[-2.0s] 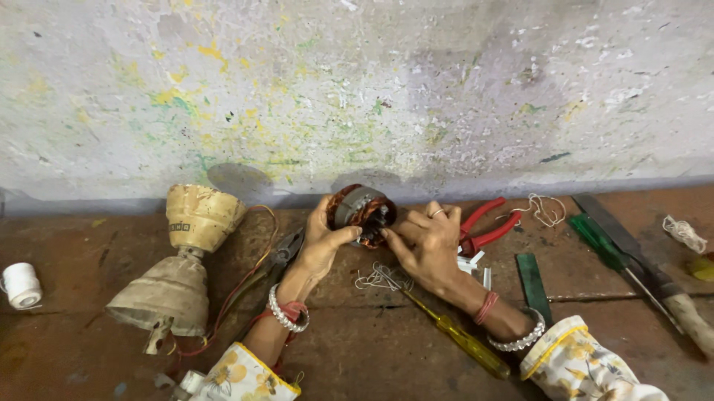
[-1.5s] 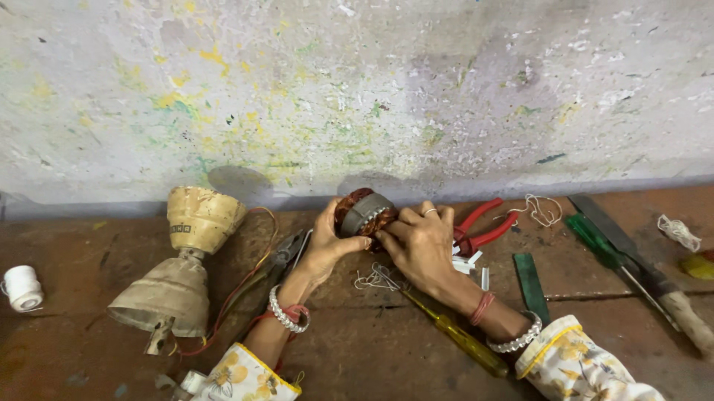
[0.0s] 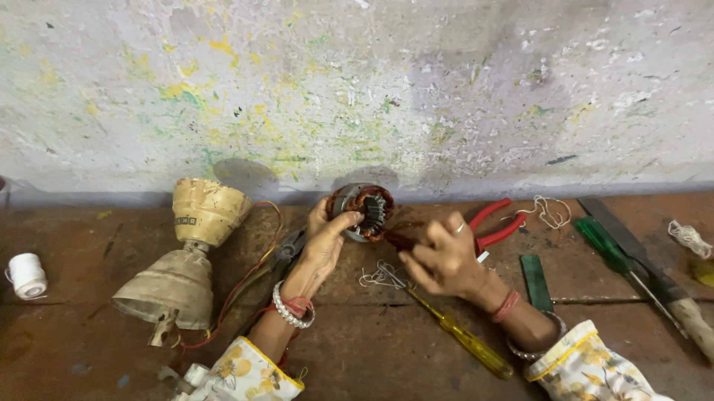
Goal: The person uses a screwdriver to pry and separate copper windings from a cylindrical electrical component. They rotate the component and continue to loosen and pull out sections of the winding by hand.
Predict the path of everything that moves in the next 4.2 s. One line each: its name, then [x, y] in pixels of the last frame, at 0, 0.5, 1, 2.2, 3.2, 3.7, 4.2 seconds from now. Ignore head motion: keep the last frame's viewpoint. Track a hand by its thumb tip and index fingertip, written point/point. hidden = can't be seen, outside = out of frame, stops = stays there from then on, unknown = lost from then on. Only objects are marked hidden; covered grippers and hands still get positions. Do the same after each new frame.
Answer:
motor stator with copper windings: [363, 212] [365, 213] [365, 211] [361, 202] [375, 215] stops
loose copper wire coil: [404, 237] [416, 226] [406, 235] [387, 206] [406, 205] stops
left hand: [356, 216]/[349, 198] [363, 217]/[352, 198] [354, 213]/[349, 197] [367, 224]/[360, 194] [392, 235]/[384, 195] [383, 223]/[382, 215] [400, 233]/[386, 199]
right hand: [403, 257]/[422, 259] [411, 231]/[419, 210] [427, 247]/[425, 246] [413, 232]/[412, 197] [413, 216]/[411, 207] [422, 207]/[424, 189] [413, 215]/[419, 191]

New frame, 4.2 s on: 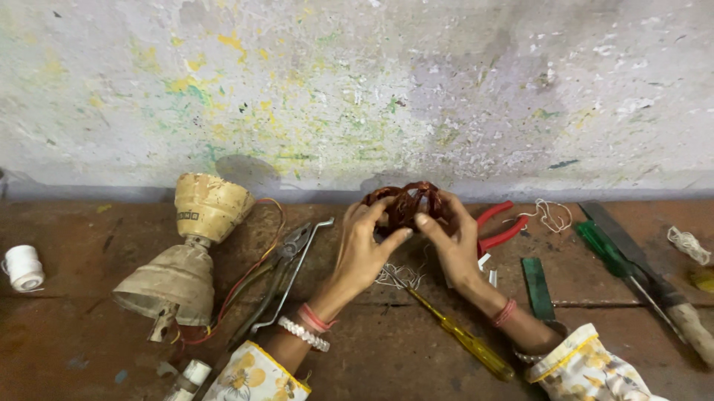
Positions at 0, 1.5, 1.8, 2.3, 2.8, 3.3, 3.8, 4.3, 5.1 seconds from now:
loose copper wire coil: [411, 205] [388, 223] [394, 237] [421, 255] [412, 261] [407, 277] [405, 259] [402, 284] [407, 270]
left hand: [407, 234]/[393, 200] [386, 234]/[368, 183] [399, 243]/[391, 248] [422, 271]/[405, 276] [414, 264]/[403, 258] [363, 209]/[343, 183] [382, 229]/[351, 209] [378, 236]/[348, 200] [385, 235]/[345, 188]
right hand: [421, 217]/[427, 192] [399, 240]/[400, 217] [416, 238]/[404, 221] [408, 259]/[406, 216] [413, 263]/[416, 248] [416, 308]/[428, 269] [440, 212]/[442, 240] [418, 254]/[410, 248] [413, 246]/[424, 227]

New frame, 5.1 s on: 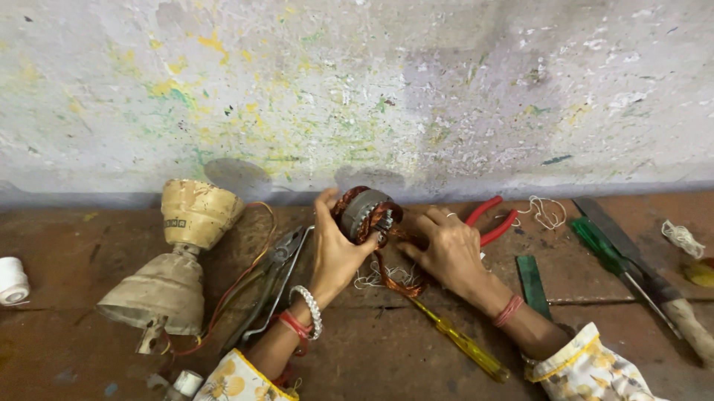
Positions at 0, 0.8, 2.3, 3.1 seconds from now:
loose copper wire coil: [400, 271] [399, 273] [417, 228] [403, 242]
right hand: [407, 246]/[417, 226] [408, 239]/[413, 235] [412, 259]/[406, 250] [392, 262]/[407, 256]

